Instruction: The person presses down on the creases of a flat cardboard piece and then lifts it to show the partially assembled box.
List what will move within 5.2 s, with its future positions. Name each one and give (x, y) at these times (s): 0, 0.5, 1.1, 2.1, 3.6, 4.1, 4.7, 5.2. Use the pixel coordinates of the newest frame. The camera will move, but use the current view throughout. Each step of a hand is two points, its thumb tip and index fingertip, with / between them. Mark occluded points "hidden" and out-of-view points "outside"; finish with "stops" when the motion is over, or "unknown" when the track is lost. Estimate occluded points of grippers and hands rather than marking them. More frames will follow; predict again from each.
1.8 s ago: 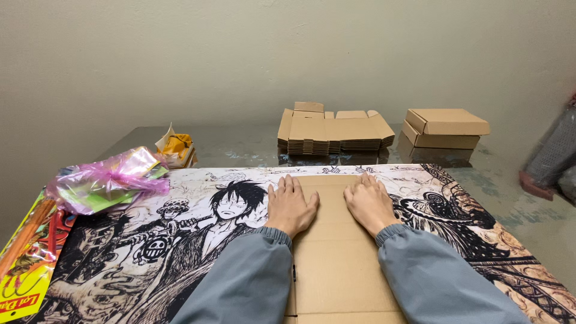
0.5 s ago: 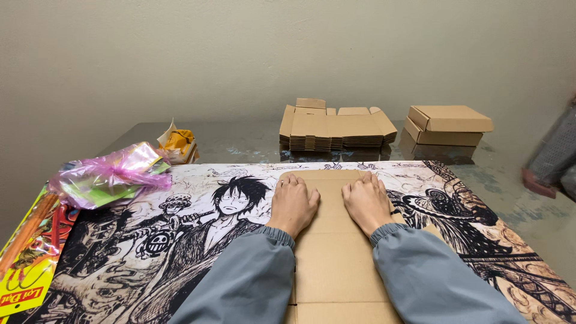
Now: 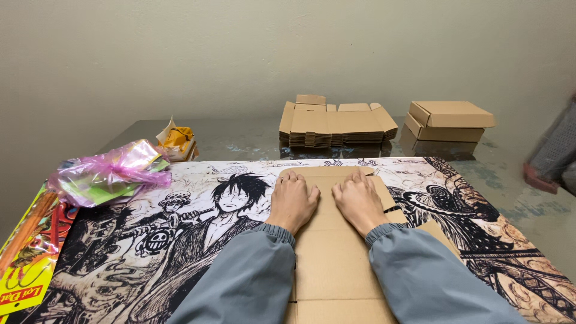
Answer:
left hand: (315, 188)/(299, 178) (315, 188)/(299, 178) (316, 170)/(302, 173) (311, 167)/(300, 171) (311, 178)/(299, 173) (312, 187)/(300, 175) stops
right hand: (335, 183)/(347, 179) (331, 186)/(343, 179) (313, 194)/(313, 178) (308, 200)/(303, 182) (322, 184)/(334, 174) (331, 180)/(353, 175) (336, 180)/(357, 175) (337, 181)/(356, 174)

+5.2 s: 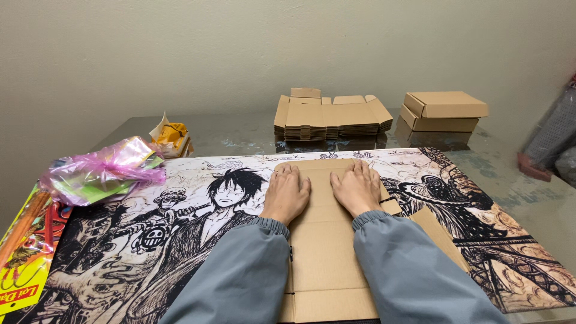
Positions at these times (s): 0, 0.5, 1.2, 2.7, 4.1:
left hand: (309, 179)/(296, 168) (309, 178)/(297, 169) (309, 178)/(298, 169) (304, 154)/(297, 166) (315, 181)/(297, 169)
right hand: (333, 172)/(352, 165) (333, 172)/(352, 165) (333, 171)/(352, 165) (301, 190)/(300, 181) (337, 177)/(348, 165)

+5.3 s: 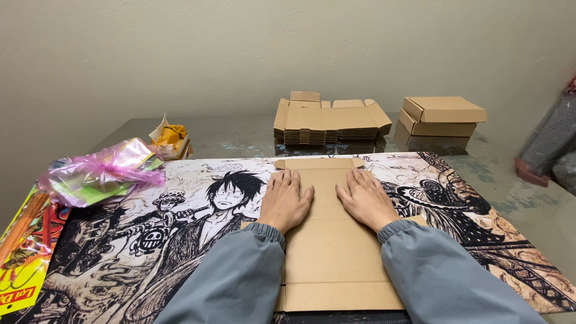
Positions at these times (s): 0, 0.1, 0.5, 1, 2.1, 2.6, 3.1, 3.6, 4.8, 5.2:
left hand: (313, 184)/(297, 172) (313, 185)/(296, 172) (313, 184)/(297, 172) (313, 184)/(297, 172) (310, 199)/(293, 179) (309, 199)/(293, 179) (307, 193)/(292, 176) (311, 207)/(291, 187) (314, 214)/(298, 194) (315, 214)/(298, 194)
right hand: (336, 185)/(348, 172) (337, 185)/(348, 172) (337, 184)/(348, 173) (337, 185)/(348, 173) (346, 197)/(361, 184) (339, 209)/(363, 196) (336, 206)/(357, 192) (339, 205)/(367, 199) (336, 206)/(348, 198) (336, 207)/(349, 198)

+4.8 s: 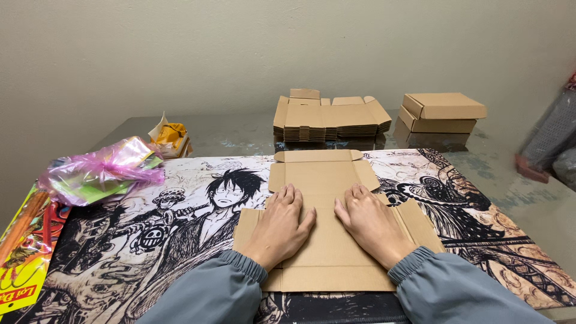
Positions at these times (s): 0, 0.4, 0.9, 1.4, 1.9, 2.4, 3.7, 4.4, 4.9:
right hand: (336, 203)/(348, 195) (336, 204)/(348, 196) (337, 201)/(347, 200) (337, 201)/(347, 195) (338, 200)/(347, 198) (337, 201)/(346, 196) (338, 203)/(347, 194) (337, 206)/(347, 191) (316, 214)/(312, 190)

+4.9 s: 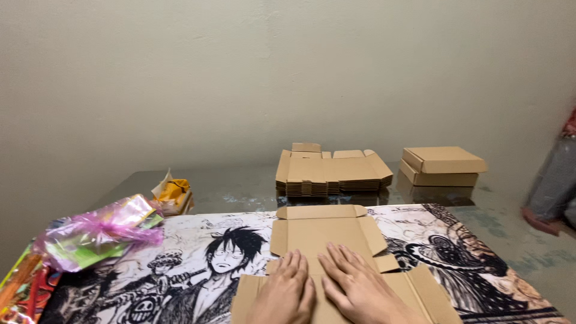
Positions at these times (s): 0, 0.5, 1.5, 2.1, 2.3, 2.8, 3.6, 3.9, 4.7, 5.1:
flat brown cardboard box blank: (328, 269) (323, 279) (329, 279) (329, 277) (330, 278) (330, 280) (328, 283) stops
left hand: (315, 281)/(307, 256) (299, 260)/(290, 246) (320, 284)/(306, 256) (320, 285)/(305, 255) (320, 285)/(305, 256) (313, 267)/(301, 246) (285, 246)/(291, 244) (291, 248)/(299, 282) (315, 271)/(308, 253) (318, 276)/(311, 284)
right hand: (324, 284)/(319, 256) (304, 280)/(298, 252) (327, 299)/(324, 257) (376, 290)/(371, 260) (365, 298)/(367, 264) (310, 301)/(321, 266) outside/(267, 306) outside/(268, 322) outside outside

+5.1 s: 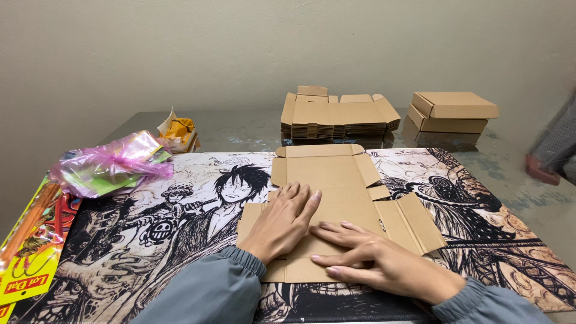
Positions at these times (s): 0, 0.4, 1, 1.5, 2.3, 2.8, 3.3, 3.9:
left hand: (318, 197)/(311, 207) (327, 220)/(313, 191) (326, 255)/(310, 201) (326, 257)/(310, 207) (324, 253)/(312, 207) unknown
right hand: (333, 276)/(309, 261) (361, 253)/(343, 223) (372, 244)/(369, 207) (366, 250)/(361, 200) (340, 255)/(343, 207) stops

